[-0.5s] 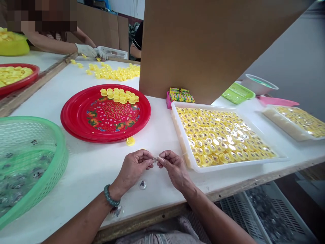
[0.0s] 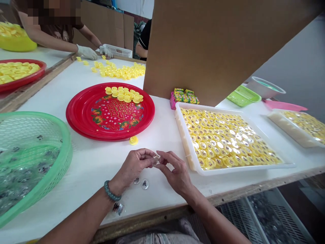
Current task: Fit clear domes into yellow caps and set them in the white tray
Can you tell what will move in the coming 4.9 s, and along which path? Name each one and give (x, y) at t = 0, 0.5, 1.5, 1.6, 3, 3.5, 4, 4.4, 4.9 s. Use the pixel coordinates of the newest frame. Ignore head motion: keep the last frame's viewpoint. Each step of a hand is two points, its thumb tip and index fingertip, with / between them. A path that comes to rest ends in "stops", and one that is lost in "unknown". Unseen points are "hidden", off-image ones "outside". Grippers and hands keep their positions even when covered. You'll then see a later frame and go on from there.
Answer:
yellow cap: (146, 153) (146, 152) (146, 153) (146, 153) (229, 161) hidden hidden hidden hidden
yellow cap: (134, 140) (134, 140) (134, 140) (134, 140) hidden (144, 149) (140, 144) stops
clear dome: (156, 160) (154, 165) (146, 151) (146, 152) (228, 160) hidden hidden hidden hidden
clear dome: (145, 184) (145, 184) (145, 184) (145, 184) (145, 184) (144, 180) (156, 153) (153, 156) (152, 155)
left hand: (158, 160)/(158, 157) (155, 164)/(154, 168) (144, 152)/(147, 151) (146, 152)/(146, 151) unknown
right hand: (158, 164)/(156, 153) (155, 169)/(151, 159) (149, 155)/(147, 156) (148, 156)/(147, 155) (216, 159)/(215, 156) (151, 193)/(143, 189) (160, 152)/(158, 150) (156, 153)/(155, 153) (154, 158)/(151, 150)

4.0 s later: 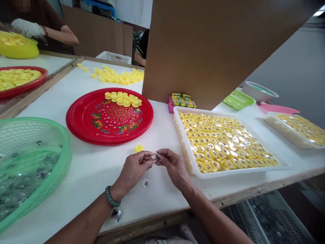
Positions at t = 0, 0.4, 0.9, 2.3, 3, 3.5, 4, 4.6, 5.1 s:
yellow cap: (139, 148) (139, 148) (139, 148) (154, 166) (153, 164) (153, 168) (155, 170) (232, 156) hidden
clear dome: (155, 157) (152, 160) (151, 159) (154, 164) (153, 163) (154, 166) (154, 169) (229, 155) hidden
left hand: (155, 161)/(155, 156) (152, 159)/(152, 160) (149, 158)/(149, 159) (150, 164)/(154, 164) (148, 163)/(154, 165) (149, 164)/(155, 164) (158, 166)/(154, 164) (157, 163)/(151, 162) (159, 165)/(155, 165)
right hand: (159, 156)/(157, 154) (154, 157)/(153, 156) (153, 161)/(149, 154) (158, 166)/(153, 164) (156, 166)/(152, 162) (156, 171)/(155, 169) (156, 169)/(156, 170) (229, 161)/(227, 157) (224, 163)/(220, 160)

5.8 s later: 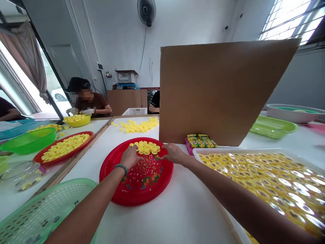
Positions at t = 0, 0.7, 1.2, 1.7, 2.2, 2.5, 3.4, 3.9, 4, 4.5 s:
bunch of yellow caps: (147, 149) (149, 149) (149, 150) (148, 152) (147, 154) (148, 155) (150, 163) (178, 207) (182, 221) (181, 241)
left hand: (143, 157)/(138, 150) (148, 156)/(145, 145) (147, 158)/(144, 146) (145, 157)/(144, 147) (143, 159)/(144, 148) (144, 160)/(145, 149) (147, 165)/(146, 158) (171, 210)/(168, 196) (175, 221)/(171, 206) (174, 233)/(167, 215)
right hand: (162, 158)/(162, 150) (154, 157)/(155, 146) (152, 160)/(152, 148) (150, 162)/(149, 150) (150, 164)/(148, 151) (150, 165)/(148, 152) (152, 173)/(150, 160) (184, 222)/(177, 201) (188, 238)/(180, 214) outside/(181, 234)

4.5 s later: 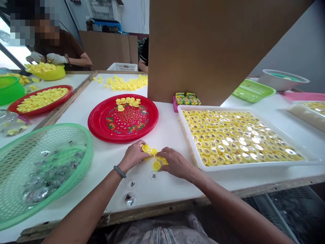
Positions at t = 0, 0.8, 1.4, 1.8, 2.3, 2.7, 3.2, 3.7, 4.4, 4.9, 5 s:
clear dome: (154, 176) (154, 176) (154, 176) (154, 176) (154, 176) (154, 176) (154, 176) (154, 176) (155, 170) (147, 157) (147, 157)
bunch of yellow caps: (156, 159) (158, 160) (159, 164) (159, 164) (159, 164) (159, 164) (159, 164) (150, 153) (153, 149) stops
yellow cap: (146, 148) (141, 151) (141, 151) (141, 150) (138, 153) (136, 151) (138, 152) (137, 154) (140, 162) (136, 164) (136, 164)
left hand: (152, 155)/(148, 147) (136, 150)/(137, 150) (149, 169)/(154, 170) (139, 153)/(143, 147) (138, 156)/(141, 150) (136, 154)/(138, 147) (138, 155)/(140, 149) (139, 156)/(142, 150) (144, 160)/(146, 155) (142, 157)/(144, 157) (141, 157)/(144, 155)
right hand: (161, 170)/(157, 156) (161, 152)/(159, 152) (150, 153)/(147, 155) (150, 154)/(146, 156) (141, 150)/(138, 151) (147, 155)/(143, 157) (144, 150)/(141, 145) (149, 163)/(147, 148) (155, 172)/(151, 172) (148, 157)/(147, 157) (148, 158)/(146, 159)

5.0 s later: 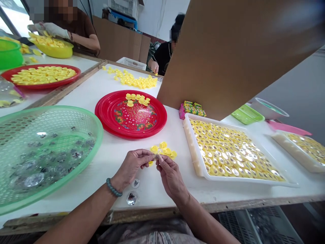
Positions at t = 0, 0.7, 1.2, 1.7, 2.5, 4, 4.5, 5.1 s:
clear dome: (157, 157) (157, 158) (156, 154) (166, 173) (156, 164) (154, 167) (181, 154) (194, 116)
yellow cap: (150, 162) (150, 162) (150, 162) (150, 162) (157, 166) (165, 167) (200, 152) (199, 115)
left hand: (154, 156)/(155, 155) (157, 159)/(154, 158) (153, 151)/(154, 156) (151, 161)/(150, 166) (156, 163)/(159, 162) (158, 170)/(152, 163) unknown
right hand: (160, 158)/(158, 159) (161, 160)/(159, 155) (154, 156)/(153, 149) (158, 175)/(160, 167) (159, 168)/(154, 163) (161, 175)/(162, 174) (183, 156)/(184, 150) (196, 116)/(193, 114)

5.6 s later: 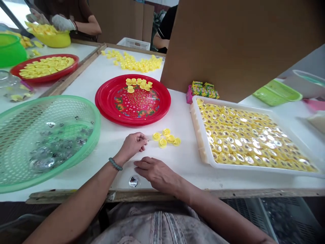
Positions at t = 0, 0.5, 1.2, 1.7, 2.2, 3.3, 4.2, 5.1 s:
clear dome: (136, 167) (158, 149) (160, 152) (159, 153) (162, 152) (162, 151) (163, 163) (156, 151)
yellow cap: (156, 136) (156, 136) (156, 136) (156, 136) (156, 136) (156, 136) (154, 150) (155, 153)
left hand: (148, 141)/(147, 142) (156, 145)/(159, 148) (161, 151)/(160, 153) (162, 152)/(161, 155) (163, 152)/(163, 151) (160, 145)/(161, 140) (153, 155)/(155, 149) (153, 152)/(158, 150)
right hand: (146, 175)/(137, 176) (162, 150)/(158, 151) (164, 152)/(162, 152) (161, 156)/(161, 147) (164, 152)/(164, 151) (166, 151)/(165, 152) (164, 166)/(161, 159) (160, 160)/(152, 157)

